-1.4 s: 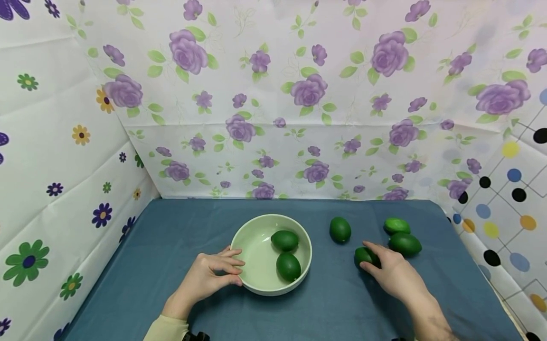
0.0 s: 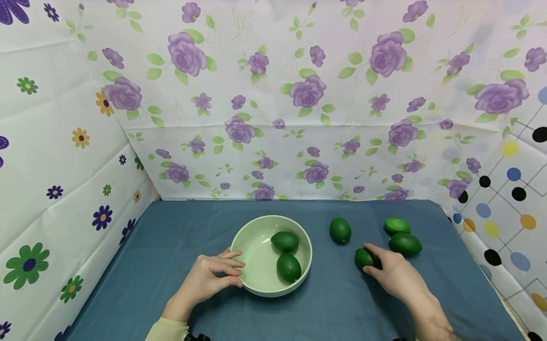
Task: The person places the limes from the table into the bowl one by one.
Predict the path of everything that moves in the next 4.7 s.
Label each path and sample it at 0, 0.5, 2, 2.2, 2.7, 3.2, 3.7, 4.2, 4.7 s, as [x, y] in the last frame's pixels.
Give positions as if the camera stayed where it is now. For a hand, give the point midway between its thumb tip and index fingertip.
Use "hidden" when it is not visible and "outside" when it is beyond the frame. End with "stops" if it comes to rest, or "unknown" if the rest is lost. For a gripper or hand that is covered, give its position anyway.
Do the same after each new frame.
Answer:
dark green lime: [368, 259] [368, 258] [370, 260] [370, 260] [369, 258] [369, 259] [368, 258] [363, 252] [343, 245]
right hand: [356, 253] [357, 253] [358, 253] [358, 253] [358, 253] [358, 252] [357, 253] [350, 249] [332, 241]

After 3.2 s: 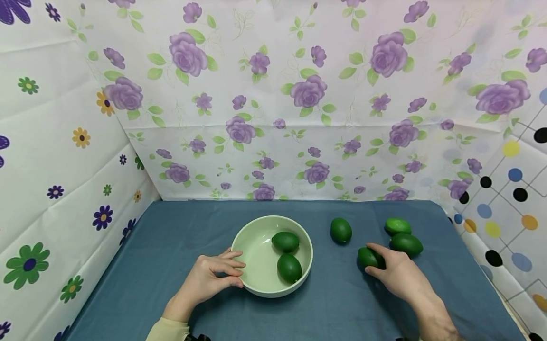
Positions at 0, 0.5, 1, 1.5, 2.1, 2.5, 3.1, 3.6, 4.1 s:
dark green lime: [370, 260] [369, 258] [364, 253] [344, 246] [323, 243] [306, 246] [283, 252] [271, 255] [261, 248]
right hand: [359, 253] [358, 254] [351, 249] [333, 242] [313, 240] [296, 242] [273, 249] [260, 252] [253, 245]

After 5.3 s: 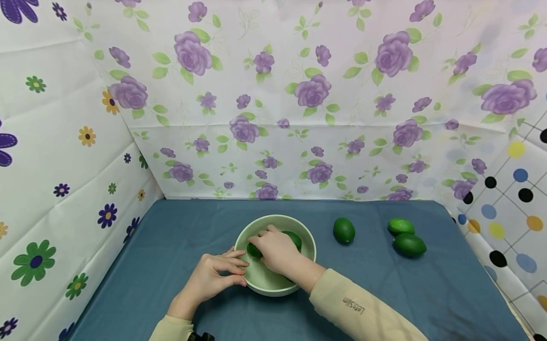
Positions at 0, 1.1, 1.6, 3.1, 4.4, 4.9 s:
right hand: [252, 247] [255, 241] [253, 243] [258, 235] [298, 224] [316, 217]

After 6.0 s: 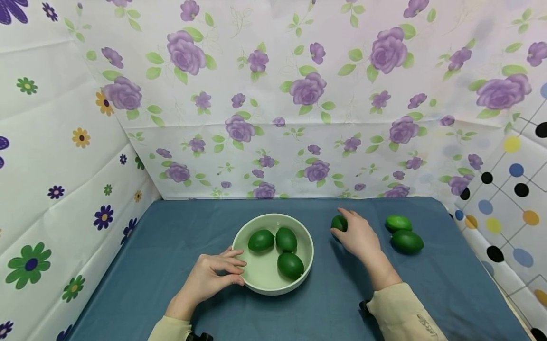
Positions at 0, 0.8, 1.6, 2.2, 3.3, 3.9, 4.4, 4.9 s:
dark green lime: [341, 227] [341, 226] [339, 226] [338, 226] [341, 226] [341, 226] [337, 226] [330, 223]

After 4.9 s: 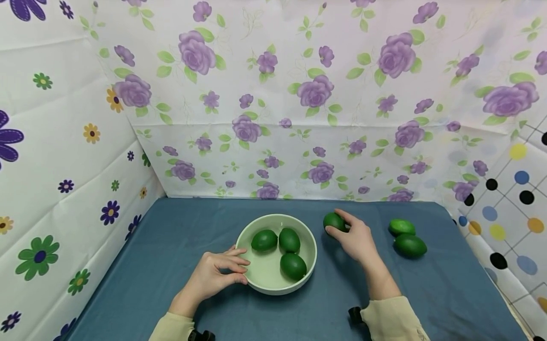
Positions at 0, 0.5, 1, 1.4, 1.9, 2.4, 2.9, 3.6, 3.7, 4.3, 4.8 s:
dark green lime: [335, 224] [331, 222] [329, 224] [327, 225] [318, 227] [304, 234] [291, 242] [282, 255] [280, 257] [276, 261] [271, 263]
right hand: [326, 215] [324, 213] [322, 215] [320, 216] [310, 219] [296, 227] [283, 237] [271, 250] [268, 251] [263, 255] [259, 258]

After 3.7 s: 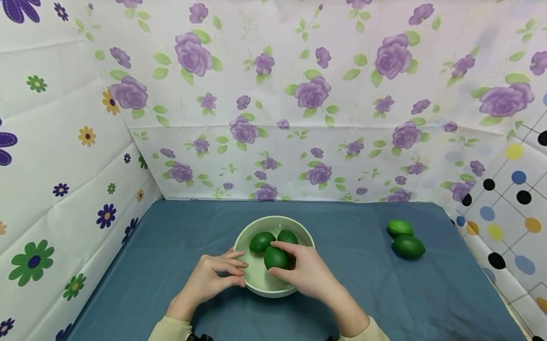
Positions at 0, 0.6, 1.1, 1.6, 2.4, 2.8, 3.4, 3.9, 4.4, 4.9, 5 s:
dark green lime: [278, 259] [274, 263] [269, 265] [263, 270] [262, 273] stops
right hand: [266, 253] [261, 257] [257, 261] [250, 265] [251, 270] [253, 273] [253, 273] [253, 269] [255, 266] [258, 265] [259, 265]

